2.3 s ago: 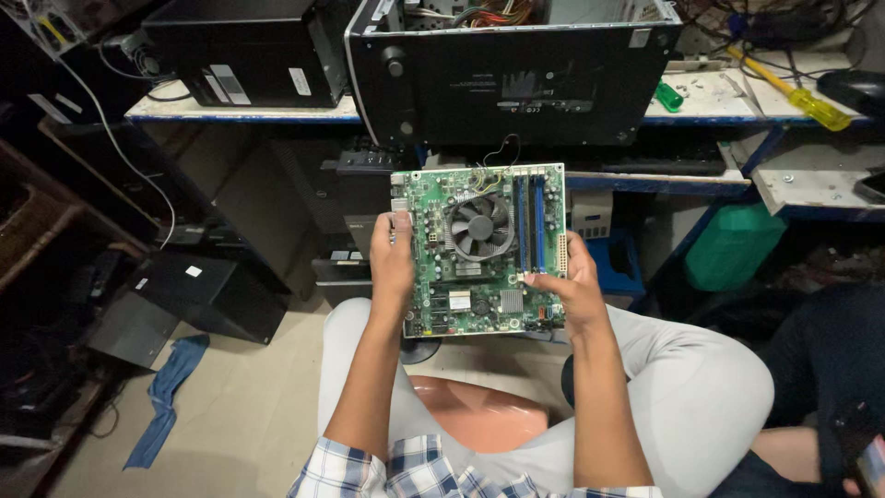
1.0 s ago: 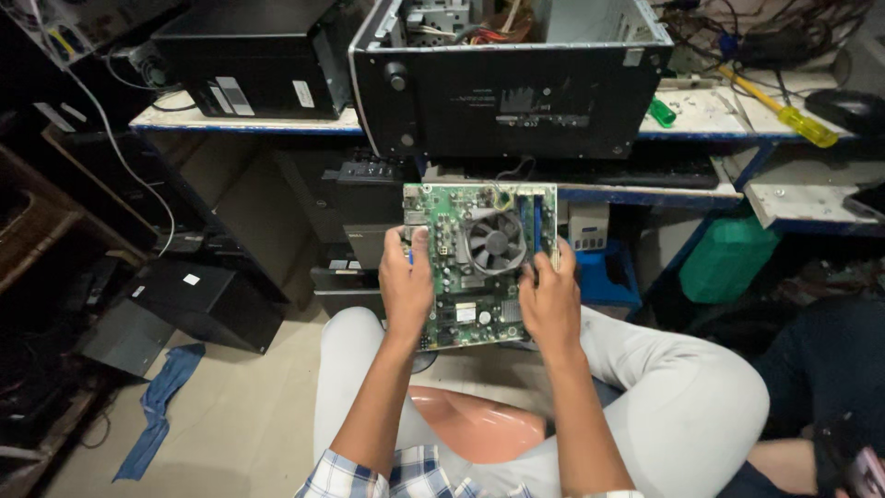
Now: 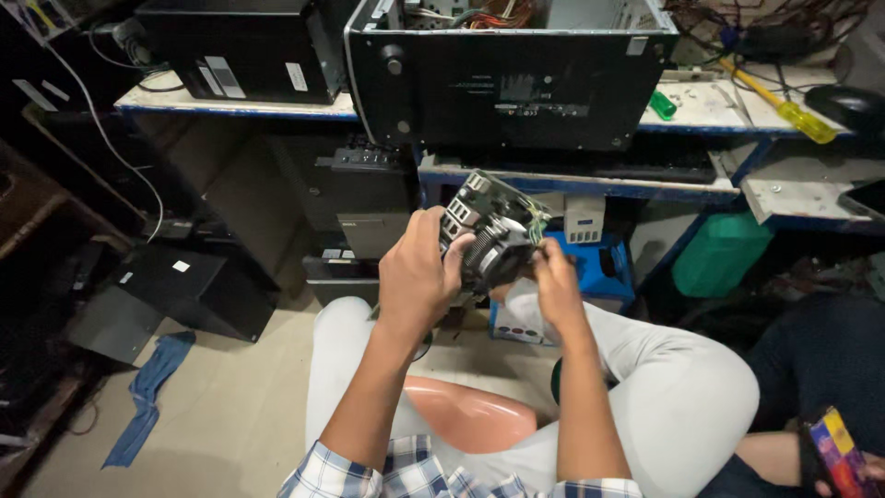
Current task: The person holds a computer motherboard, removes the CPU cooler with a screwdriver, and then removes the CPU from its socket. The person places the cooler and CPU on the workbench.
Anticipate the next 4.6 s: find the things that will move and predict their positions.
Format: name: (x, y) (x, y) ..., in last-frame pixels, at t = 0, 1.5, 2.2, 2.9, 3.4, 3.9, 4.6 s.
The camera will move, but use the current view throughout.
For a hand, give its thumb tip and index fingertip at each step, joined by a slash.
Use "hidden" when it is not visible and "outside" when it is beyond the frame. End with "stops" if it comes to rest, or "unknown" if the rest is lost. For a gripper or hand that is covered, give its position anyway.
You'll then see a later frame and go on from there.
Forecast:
green RAM stick: hidden (531, 190) (541, 189) (534, 193) (523, 196) (523, 208) (519, 223)
left hand: (470, 236)/(447, 214) (403, 207)/(402, 210) (405, 204)/(406, 212) (404, 201)/(403, 207) (409, 203)/(408, 210) (404, 207)/(411, 213) (406, 211)/(410, 218)
right hand: (537, 256)/(536, 246) (520, 238)/(527, 234) (532, 231)/(539, 230) (527, 234)/(533, 231) (520, 242)/(527, 236) (525, 246)/(570, 207) (509, 265)/(540, 219)

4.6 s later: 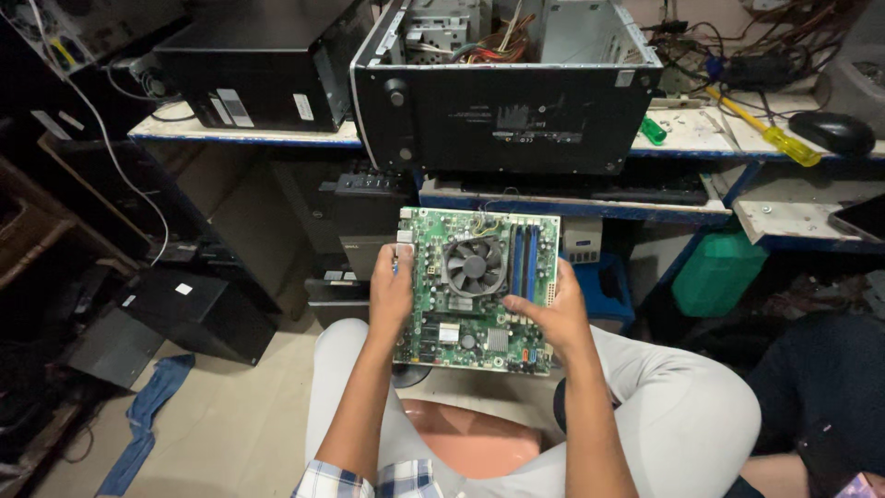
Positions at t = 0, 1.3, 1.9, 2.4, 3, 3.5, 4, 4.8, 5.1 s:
green motherboard with CPU fan: (477, 290) (509, 294) (512, 294) (516, 298) (514, 298) (528, 301) (490, 278) (472, 268) (473, 267)
green RAM stick: (514, 260) (555, 288) (559, 289) (564, 294) hidden hidden (544, 256) (515, 245) (516, 244)
left hand: (406, 247)/(409, 253) (446, 262)/(441, 258) (447, 262)/(444, 257) (451, 268)/(447, 264) (457, 272)/(449, 262) (468, 278)/(459, 258) (417, 253)/(414, 247) (398, 243)/(400, 245) (399, 242)/(401, 244)
right hand: (504, 301)/(534, 257) (562, 266)/(578, 256) (564, 266)/(582, 257) (573, 267)/(585, 260) (585, 268)/(579, 267) (599, 263)/(591, 279) (545, 279)/(563, 253) (508, 303)/(525, 263) (507, 306)/(528, 260)

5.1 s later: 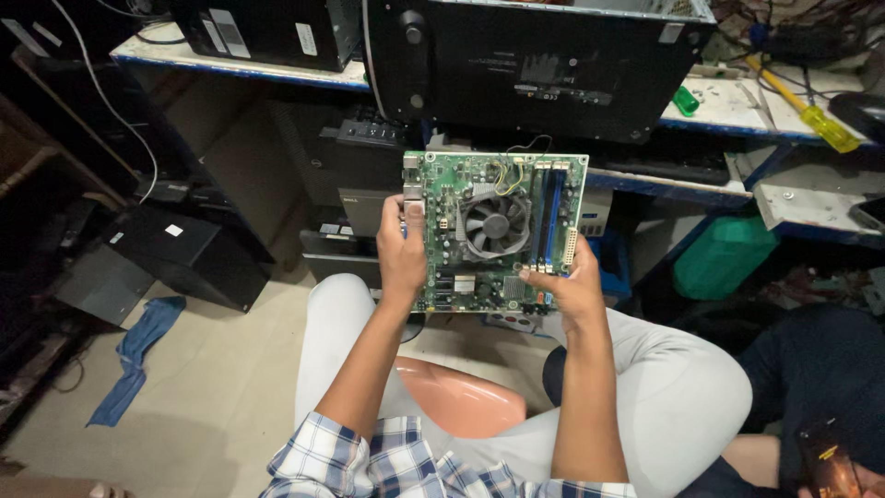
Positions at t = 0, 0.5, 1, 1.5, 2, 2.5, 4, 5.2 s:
green motherboard with CPU fan: (489, 234) (483, 235) (486, 229) (480, 231) (481, 228) (484, 230) (501, 244) (509, 254)
green RAM stick: (538, 213) (531, 207) (532, 195) (539, 195) (538, 193) (539, 198) (557, 227) (563, 239)
left hand: (416, 202)/(416, 204) (413, 200)/(413, 205) (415, 196)/(416, 206) (408, 195)/(409, 203) (409, 194)/(412, 205) (414, 193)/(413, 200) (437, 206)/(434, 206) (449, 214)/(442, 221)
right hand: (521, 277)/(546, 231) (518, 254)/(558, 225) (527, 240)/(535, 236) (536, 238)/(541, 231) (534, 234)/(538, 233) (529, 237)/(536, 236) (556, 237)/(564, 224) (564, 240)/(574, 229)

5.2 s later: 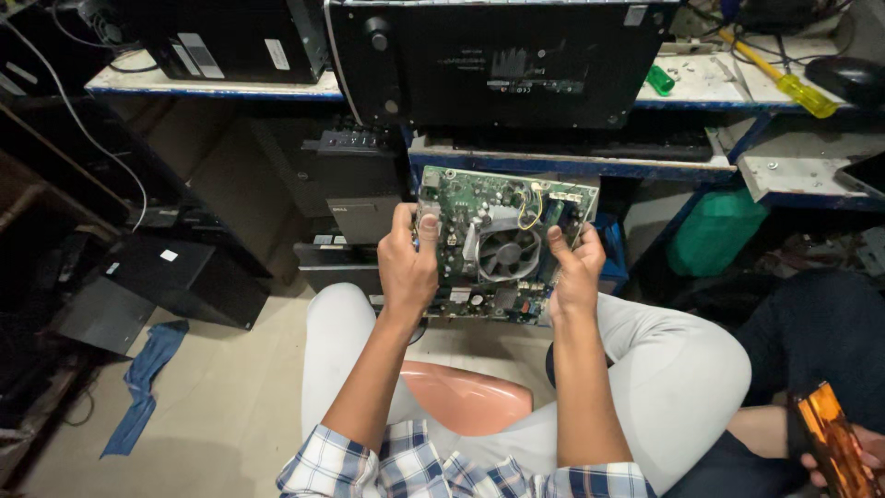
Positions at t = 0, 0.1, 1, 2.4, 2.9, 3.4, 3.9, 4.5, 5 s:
green motherboard with CPU fan: (498, 248) (498, 246) (485, 245) (468, 242) (469, 237) (489, 246) (496, 249) (481, 244) (459, 228)
green RAM stick: (552, 227) (551, 226) (537, 224) (512, 219) (513, 215) (540, 242) (535, 238) (529, 233) (498, 200)
left hand: (432, 213)/(427, 220) (430, 211)/(426, 220) (407, 210)/(409, 219) (390, 197)/(393, 212) (391, 193)/(392, 207) (429, 207)/(420, 217) (439, 219)/(430, 212) (403, 206)/(406, 213) (369, 201)/(391, 201)
right hand: (552, 229)/(562, 216) (553, 227)/(562, 219) (537, 234)/(556, 207) (508, 278)/(544, 196) (511, 269)/(545, 194) (557, 218)/(549, 223) (570, 217)/(567, 254) (557, 219)/(553, 213) (505, 259)/(515, 219)

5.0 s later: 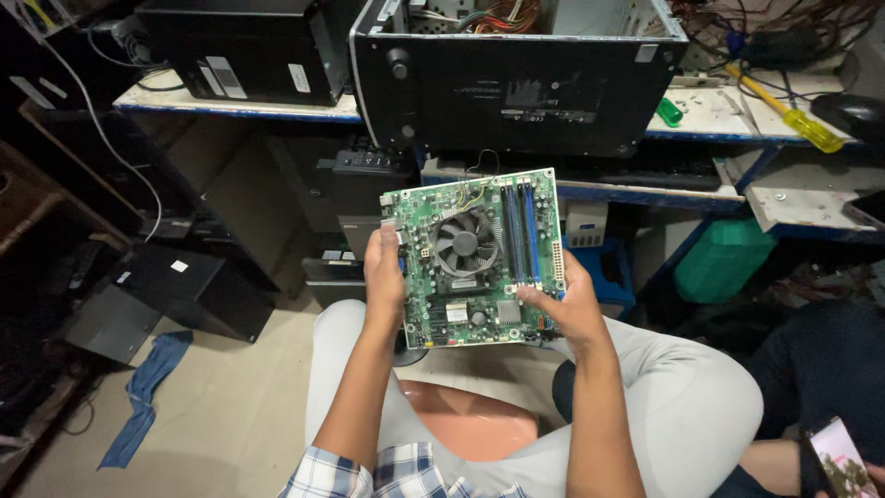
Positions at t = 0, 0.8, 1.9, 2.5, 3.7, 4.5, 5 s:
green motherboard with CPU fan: (473, 259) (475, 257) (479, 264) (474, 266) (477, 263) (491, 273) (486, 269)
green RAM stick: (513, 232) (522, 230) (550, 233) (547, 232) (540, 231) (553, 249) (549, 250)
left hand: (385, 228)/(406, 228) (395, 219)/(401, 239) (403, 226)/(405, 236) (396, 229)/(400, 240) (402, 225)/(405, 237) (410, 234)/(415, 245) (408, 226)/(412, 240)
right hand: (518, 292)/(529, 252) (524, 266)/(550, 258) (540, 264)/(543, 263) (541, 258)/(547, 262) (533, 262)/(539, 262) (541, 278)/(543, 260) (534, 296)/(541, 252)

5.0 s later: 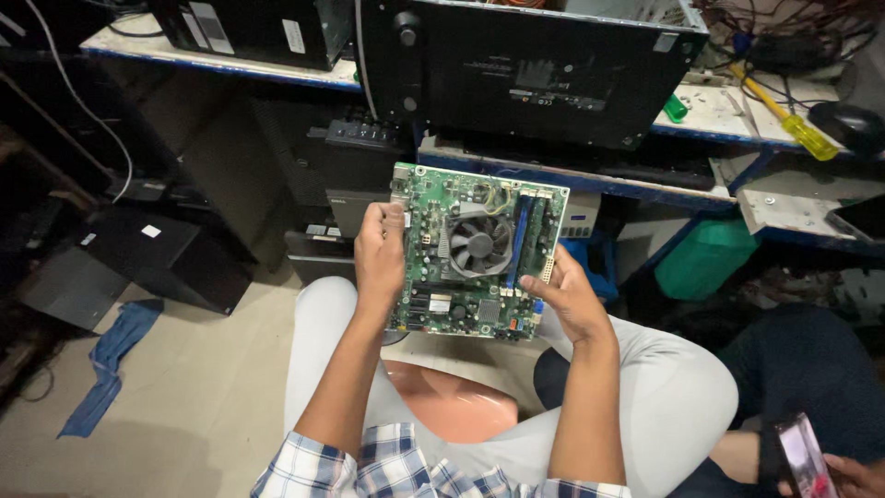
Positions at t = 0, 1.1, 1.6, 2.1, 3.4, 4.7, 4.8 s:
green motherboard with CPU fan: (473, 252) (489, 268) (498, 269) (476, 247) (458, 68) (474, 10) (474, 4)
green RAM stick: (536, 237) (542, 272) (551, 272) (542, 234) (537, 22) outside outside
left hand: (396, 203)/(399, 219) (435, 217)/(425, 226) (448, 229)/(436, 228) (393, 200)/(401, 216) (354, 12)/(355, 13) outside outside
right hand: (519, 281)/(528, 238) (565, 244)/(566, 229) (572, 246)/(579, 232) (535, 269)/(541, 231) (534, 98)/(580, 29) outside outside

